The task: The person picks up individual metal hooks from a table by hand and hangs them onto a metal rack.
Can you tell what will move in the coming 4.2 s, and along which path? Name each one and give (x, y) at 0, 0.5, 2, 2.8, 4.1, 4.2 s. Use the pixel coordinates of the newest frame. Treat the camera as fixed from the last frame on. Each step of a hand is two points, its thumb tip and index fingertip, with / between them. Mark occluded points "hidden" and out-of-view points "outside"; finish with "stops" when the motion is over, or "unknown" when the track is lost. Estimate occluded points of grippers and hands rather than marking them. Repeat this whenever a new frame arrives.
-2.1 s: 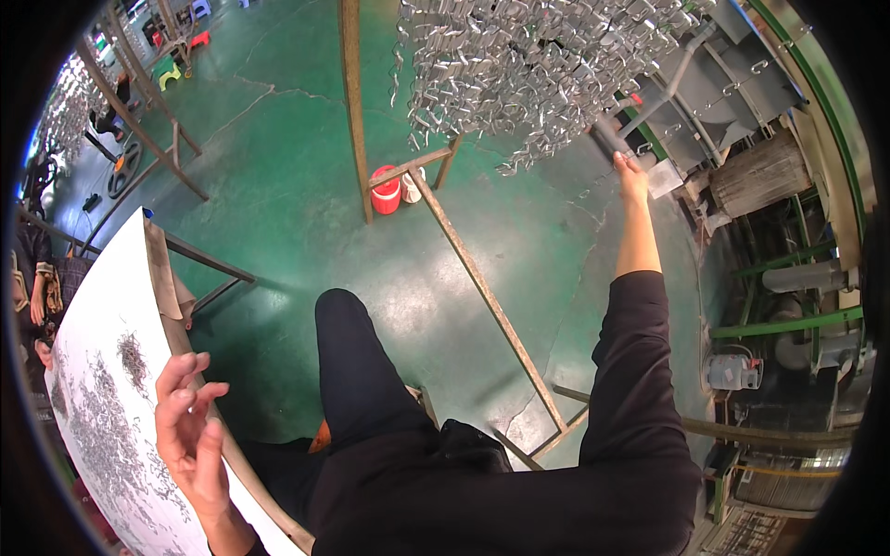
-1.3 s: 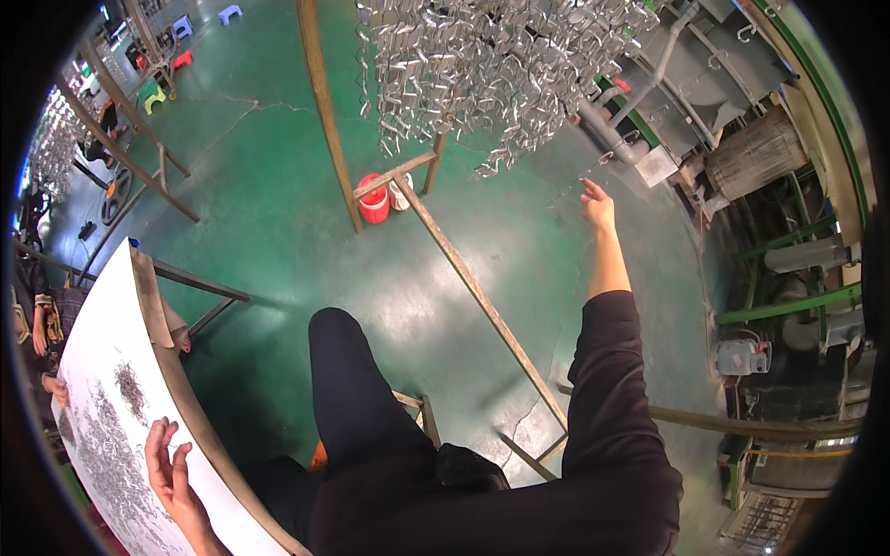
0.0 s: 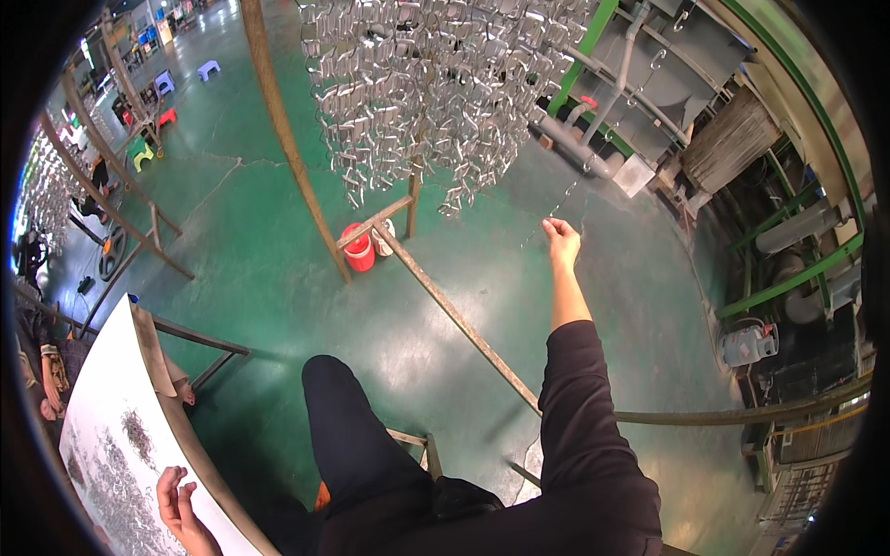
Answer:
chain of linked metal hooks: hidden hidden (202, 488) (181, 467) (222, 503) (223, 503)
left hand: (178, 489)/(170, 467) (178, 488)/(169, 467) (155, 486)/(148, 481) (152, 484)/(150, 483) (228, 506)/(219, 505) (229, 506)/(221, 505)
right hand: (544, 221)/(547, 221) (552, 218)/(555, 218) (197, 480)/(192, 476) (173, 455)/(173, 450) (157, 462)/(158, 462) (163, 458)/(162, 459)

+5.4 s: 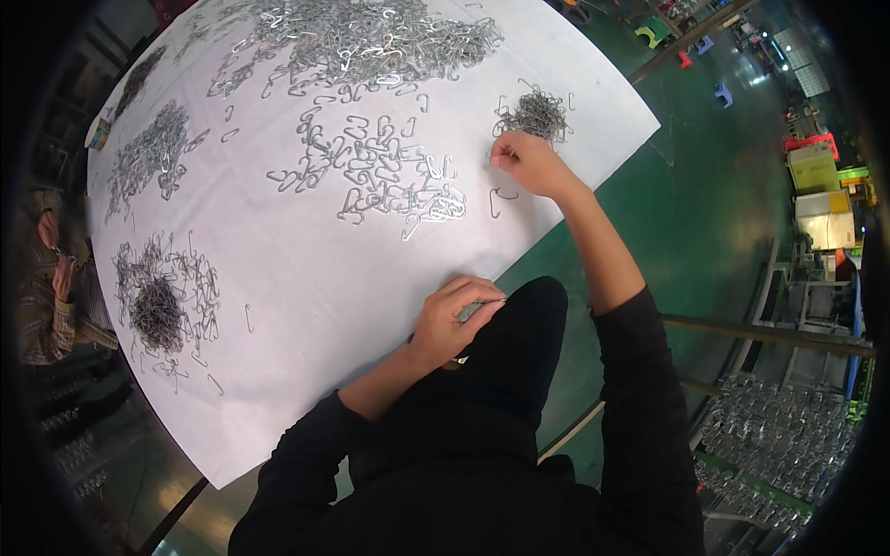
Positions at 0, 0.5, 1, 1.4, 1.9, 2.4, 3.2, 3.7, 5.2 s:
chain of linked metal hooks: (501, 302) (507, 295) (515, 298) (519, 296) (508, 304) (496, 312) (498, 310) (496, 310) (516, 313)
left hand: (495, 305)/(498, 296) (496, 301)/(502, 291) (504, 303)/(512, 293) (504, 297)/(510, 282) (403, 225)/(402, 216) (411, 234)/(404, 225) (424, 241)/(421, 224) (420, 241)/(411, 229) (511, 316)/(507, 309)
right hand: (494, 164)/(495, 160) (535, 269)/(529, 267) (541, 288)/(537, 281) (538, 302)/(543, 296) (533, 303)/(532, 296) (518, 310)/(512, 303) (513, 312)/(508, 305) (512, 312)/(506, 307) (540, 145)/(560, 129)

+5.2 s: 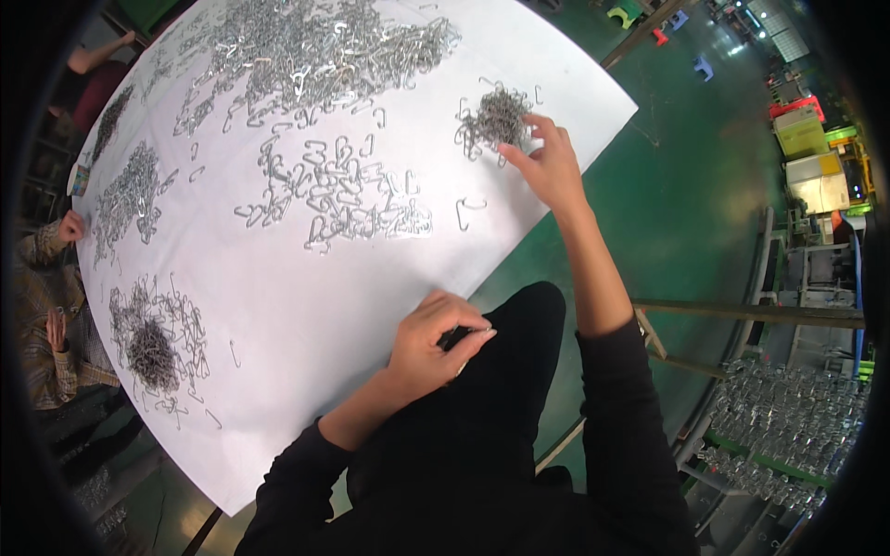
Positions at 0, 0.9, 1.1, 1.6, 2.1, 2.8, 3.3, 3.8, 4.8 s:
chain of linked metal hooks: (491, 331) (485, 330) (487, 328) (490, 328) (503, 349) (485, 344) (487, 340) (488, 343) (475, 333)
left hand: (487, 334)/(480, 328) (483, 332)/(479, 324) (484, 333)/(482, 325) (478, 336)/(482, 327) (500, 353)/(499, 334) (340, 230)/(329, 216) (330, 232)/(327, 219) (328, 234)/(317, 217) (447, 279)/(441, 271)
right hand: (504, 148)/(526, 128) (443, 150)/(438, 140) (449, 164)/(448, 159) (507, 314)/(504, 313) (521, 344)/(522, 337) (521, 345)/(525, 336) (508, 345)/(513, 337) (500, 344)/(504, 338) (487, 340)/(489, 333)

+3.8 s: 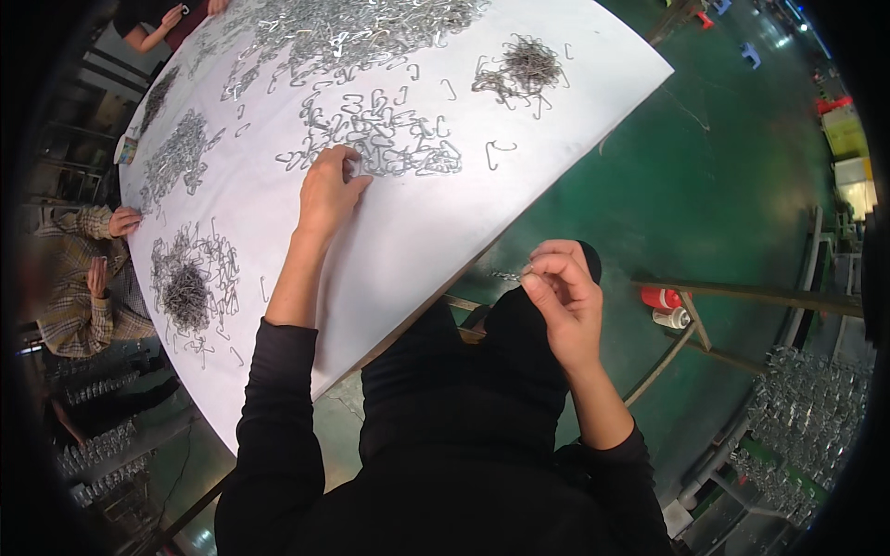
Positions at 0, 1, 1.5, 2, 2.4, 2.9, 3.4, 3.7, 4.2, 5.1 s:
chain of linked metal hooks: (510, 277) (498, 266) (511, 255) (500, 256) (492, 259) (502, 265) (501, 263) (499, 261) (501, 270) (502, 263)
flat silver hook: hidden (470, 218) (509, 245) hidden hidden hidden hidden hidden hidden hidden
left hand: (363, 178)/(354, 162) (471, 208)/(466, 201) (503, 253)/(501, 242) (492, 263)/(492, 253) (484, 266)/(487, 255) (494, 271)/(494, 251) (441, 202)/(439, 188) (430, 155)/(425, 146) (429, 166)/(429, 160) (501, 202)/(507, 197)
right hand: (523, 278)/(528, 273) (510, 274)/(513, 267) (511, 264)/(513, 250) (455, 94)/(467, 89) (486, 157)/(488, 163) (521, 262)/(520, 258) (534, 267)/(537, 257) (528, 265)/(531, 255) (525, 271)/(530, 260) (515, 265)/(517, 256)

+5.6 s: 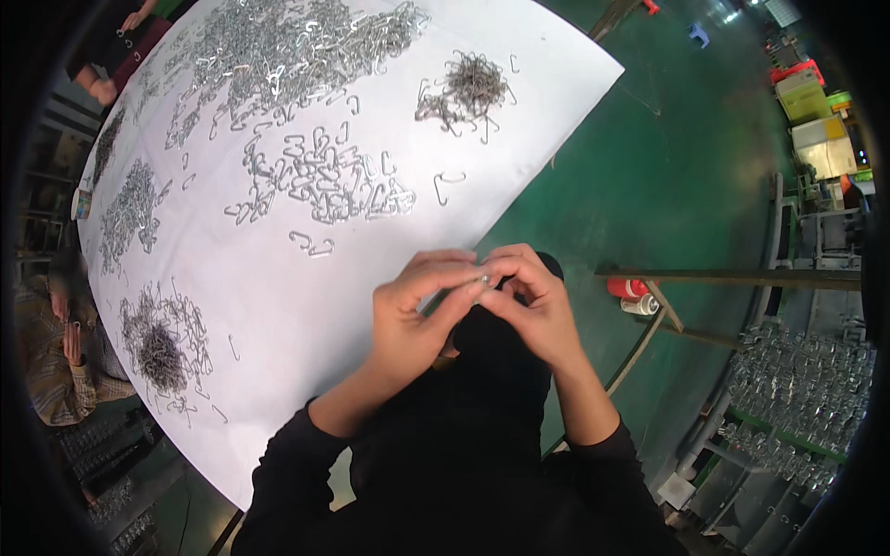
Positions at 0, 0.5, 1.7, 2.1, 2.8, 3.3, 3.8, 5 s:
chain of linked metal hooks: (485, 282) (481, 290) (490, 297) (497, 301) (479, 293) (475, 294) (481, 277) (484, 305)
thin dark wire hook: (515, 63) (515, 63) (486, 301) (500, 308) hidden hidden hidden hidden
flat silver hook: hidden hidden hidden hidden (391, 184) (441, 222) (482, 270) hidden
left hand: (473, 290)/(481, 274) (473, 300)/(477, 286) (482, 303)/(487, 286) (480, 302)/(481, 284) (388, 190)/(382, 180) (430, 218)/(434, 209) (484, 279)/(492, 263) (476, 316)/(484, 302)
right hand: (486, 290)/(486, 273) (516, 67)/(527, 71) (511, 292)/(508, 281) (517, 301)/(521, 290) (503, 289)/(506, 282) (485, 293)/(491, 285) (484, 290)/(492, 275) (413, 108)/(427, 111)

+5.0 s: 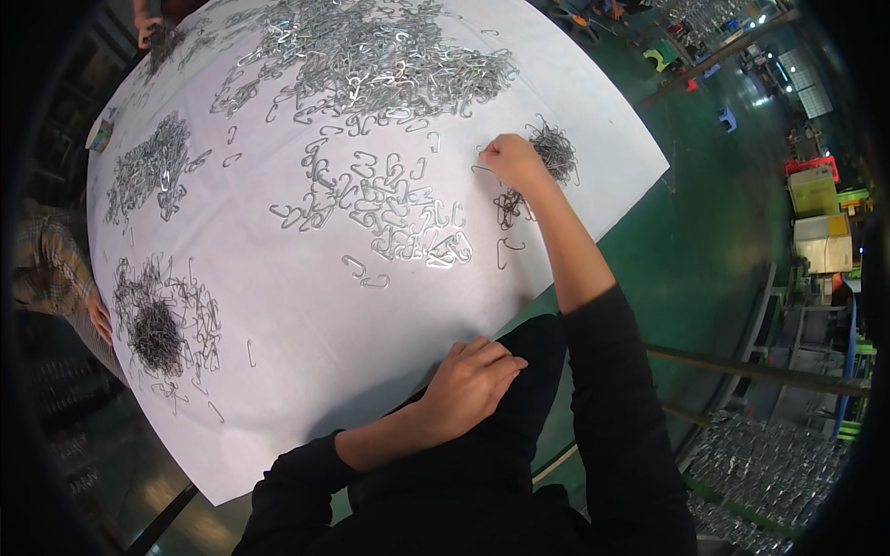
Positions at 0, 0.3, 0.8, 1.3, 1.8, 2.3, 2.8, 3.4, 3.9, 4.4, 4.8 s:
chain of linked metal hooks: (520, 367) (520, 369) (535, 387) (545, 392) (536, 384) (529, 384) (520, 385) (517, 372) (531, 360) (522, 363) (523, 364)
thin dark wire hook: (483, 152) (516, 245) (545, 391) (557, 387) hidden hidden hidden hidden hidden hidden hidden
flat silver hook: hidden hidden hidden hidden hidden hidden hidden (524, 333) (535, 356) hidden hidden
left hand: (510, 375)/(521, 365) (507, 378)/(524, 366) (517, 387)/(548, 359) (528, 397)/(555, 359) (446, 254)/(438, 237) (458, 252)/(447, 230) (442, 252)/(443, 231) (523, 341)/(524, 334) (529, 367)/(533, 357) (519, 370)/(524, 360) (518, 370)/(523, 361)
right hand: (479, 157)/(489, 162) (525, 226)/(519, 232) (554, 387)/(554, 383) (557, 391)/(559, 385) (555, 388)/(558, 384) (546, 387)/(547, 383) (540, 387)/(536, 382) (531, 374)/(533, 367) (534, 369)/(541, 360) (483, 164)/(487, 160) (481, 166)/(489, 157)

